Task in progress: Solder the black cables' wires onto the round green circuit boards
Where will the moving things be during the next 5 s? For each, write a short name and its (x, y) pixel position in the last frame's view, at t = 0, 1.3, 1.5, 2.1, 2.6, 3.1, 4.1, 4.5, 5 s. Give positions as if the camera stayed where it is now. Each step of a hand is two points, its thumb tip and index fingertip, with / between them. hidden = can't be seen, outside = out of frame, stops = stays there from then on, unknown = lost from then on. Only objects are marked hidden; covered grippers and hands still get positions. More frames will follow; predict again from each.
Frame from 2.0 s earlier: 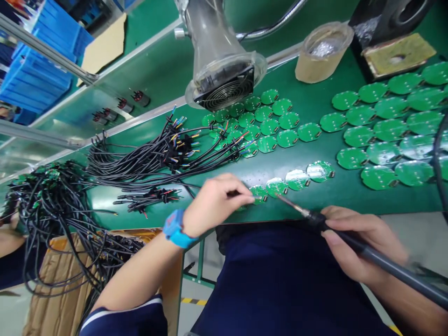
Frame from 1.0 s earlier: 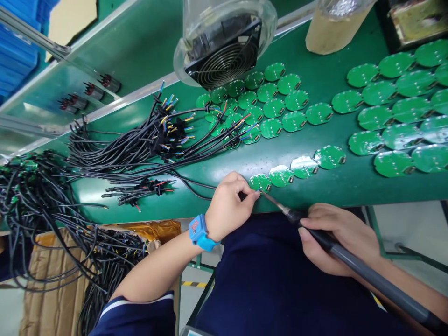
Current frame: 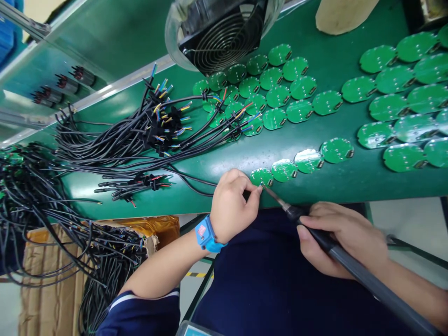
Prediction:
soldering iron: (339, 254) (346, 231) (347, 227) (340, 232) (399, 211) (406, 227) (394, 238) (381, 240) (388, 226)
long black cable: hidden hidden hidden hidden (194, 149) (198, 165) (205, 173) stops
left hand: (260, 187)/(256, 197) (257, 186)/(255, 194) (257, 186)/(257, 189) (257, 182)/(256, 188) (252, 153)/(247, 153) (281, 159)/(281, 159) (283, 179)/(275, 183) (283, 177)/(274, 183) (281, 175)/(278, 179)

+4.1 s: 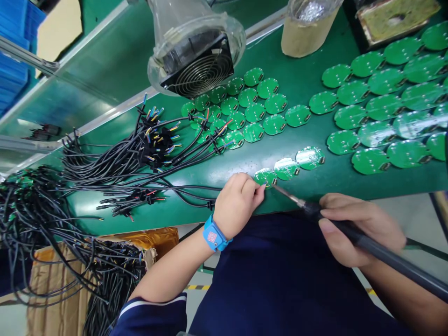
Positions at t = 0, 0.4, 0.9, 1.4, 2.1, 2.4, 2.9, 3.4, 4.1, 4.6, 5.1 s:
soldering iron: (357, 239) (346, 241) (352, 228) (348, 226) (362, 223) (385, 209) (404, 215) (398, 218) (391, 222) (385, 221) (383, 217)
long black cable: (193, 187) (194, 187) (194, 187) (194, 187) (194, 187) (189, 189) (198, 195) stops
long black cable: hidden hidden hidden hidden hidden hidden (177, 177) (198, 182) (201, 182) stops
left hand: (265, 187)/(258, 192) (264, 186)/(258, 192) (262, 184)/(260, 188) (262, 183)/(262, 188) (260, 180)/(259, 189) (256, 172)/(251, 176) (257, 161)/(258, 158) (289, 178)/(284, 184) (287, 177)/(283, 183) (286, 176)/(282, 183) (284, 174)/(282, 183)
right hand: (315, 222)/(317, 216) (302, 217)/(303, 218) (311, 210)/(310, 205) (306, 210)/(310, 203) (320, 208)/(326, 201) (359, 197)/(355, 191) (360, 202)/(371, 197) (348, 205)/(359, 199) (342, 207)/(352, 199) (339, 205)/(348, 199) unknown

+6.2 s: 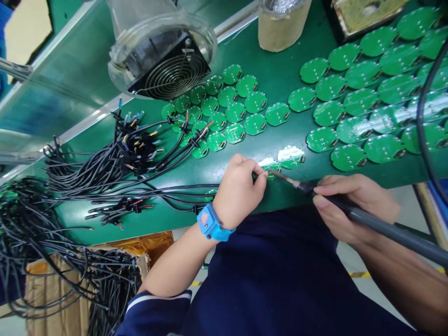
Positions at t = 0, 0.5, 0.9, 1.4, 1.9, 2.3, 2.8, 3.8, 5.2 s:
soldering iron: (355, 214) (379, 207) (400, 201) (423, 212) (411, 207) (410, 209) (389, 211) (390, 208) hidden
long black cable: (186, 201) (186, 201) (186, 201) (186, 201) (186, 201) (186, 201) (186, 201) (186, 201) (205, 228)
long black cable: (189, 187) (191, 192) (191, 192) (191, 192) (191, 192) (191, 192) (191, 192) (191, 192) (215, 230)
long black cable: hidden hidden (143, 176) (194, 182) (198, 182) (198, 182) (198, 183) (198, 184) (226, 231)
left hand: (263, 174)/(263, 178) (245, 154)/(238, 150) (200, 140)/(199, 140) (290, 165)/(286, 169) (287, 164)/(282, 172) (287, 164)/(281, 172) (287, 163)/(281, 172) (284, 161)/(280, 168) (193, 250)/(203, 239)

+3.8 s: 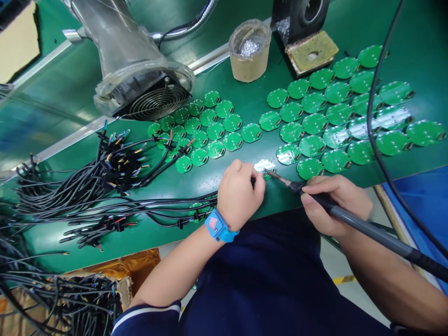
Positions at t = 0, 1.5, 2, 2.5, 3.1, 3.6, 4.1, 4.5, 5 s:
soldering iron: (339, 213) hidden hidden (288, 205) (295, 215) (253, 195) (270, 222) (277, 208) (262, 193)
long black cable: (171, 216) (191, 242) (177, 241) (177, 241) hidden hidden hidden hidden hidden
long black cable: (181, 208) (201, 244) (188, 243) (188, 243) hidden hidden hidden hidden hidden
long black cable: (182, 199) (210, 246) (200, 248) (189, 249) (208, 253) stops
bundle of short black cables: (98, 230) (98, 230) (109, 228) (107, 197) (162, 178) (180, 169) stops
left hand: (259, 174)/(257, 181) (177, 267)/(187, 255) (108, 235)/(110, 217) (103, 197)/(95, 178) (216, 173)/(216, 167) unknown

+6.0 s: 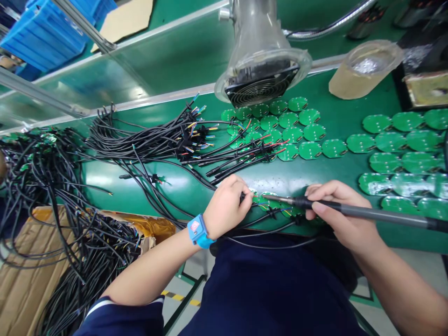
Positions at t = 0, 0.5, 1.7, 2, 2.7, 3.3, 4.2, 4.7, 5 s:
soldering iron: (343, 209) (338, 209) (402, 217) (391, 221) (372, 220) (384, 222) (375, 223) (382, 221) (376, 222)
short black cable with red wire: hidden hidden (263, 151) (262, 152) (233, 188) stops
left hand: (251, 193)/(251, 197) (251, 194)/(253, 199) (280, 155)/(276, 153) (275, 153)/(280, 150) (276, 201)/(271, 202) (275, 200)/(269, 202) (274, 198)/(270, 203) stops
right hand: (312, 203)/(313, 200) (301, 203)/(301, 199) (366, 199)/(377, 195) (347, 206)/(351, 201) (332, 211)/(335, 212) (339, 211)/(341, 210) (329, 211)/(330, 210) (337, 208)/(339, 209) (330, 211)/(333, 210)

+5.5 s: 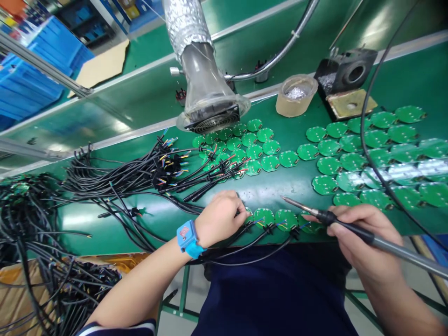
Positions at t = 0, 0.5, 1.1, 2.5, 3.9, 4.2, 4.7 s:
soldering iron: (364, 234) (367, 234) (365, 234) (359, 234) (391, 250) (397, 250) (399, 251)
short black cable with red wire: hidden (219, 175) (225, 211) stops
short black cable with red wire: hidden hidden hidden hidden (222, 167) (238, 209) (239, 210)
left hand: (248, 212)/(243, 219) (244, 171)/(241, 171) (268, 217)/(266, 220) (269, 215)/(270, 218) (246, 162)/(243, 162) (285, 215)/(284, 217) (289, 215)/(284, 217)
right hand: (330, 225)/(340, 219) (325, 221)/(334, 218) (322, 226)/(329, 224) (315, 224)/(322, 222) (342, 232)/(359, 230) (344, 233)/(360, 233) (347, 234)/(359, 236)

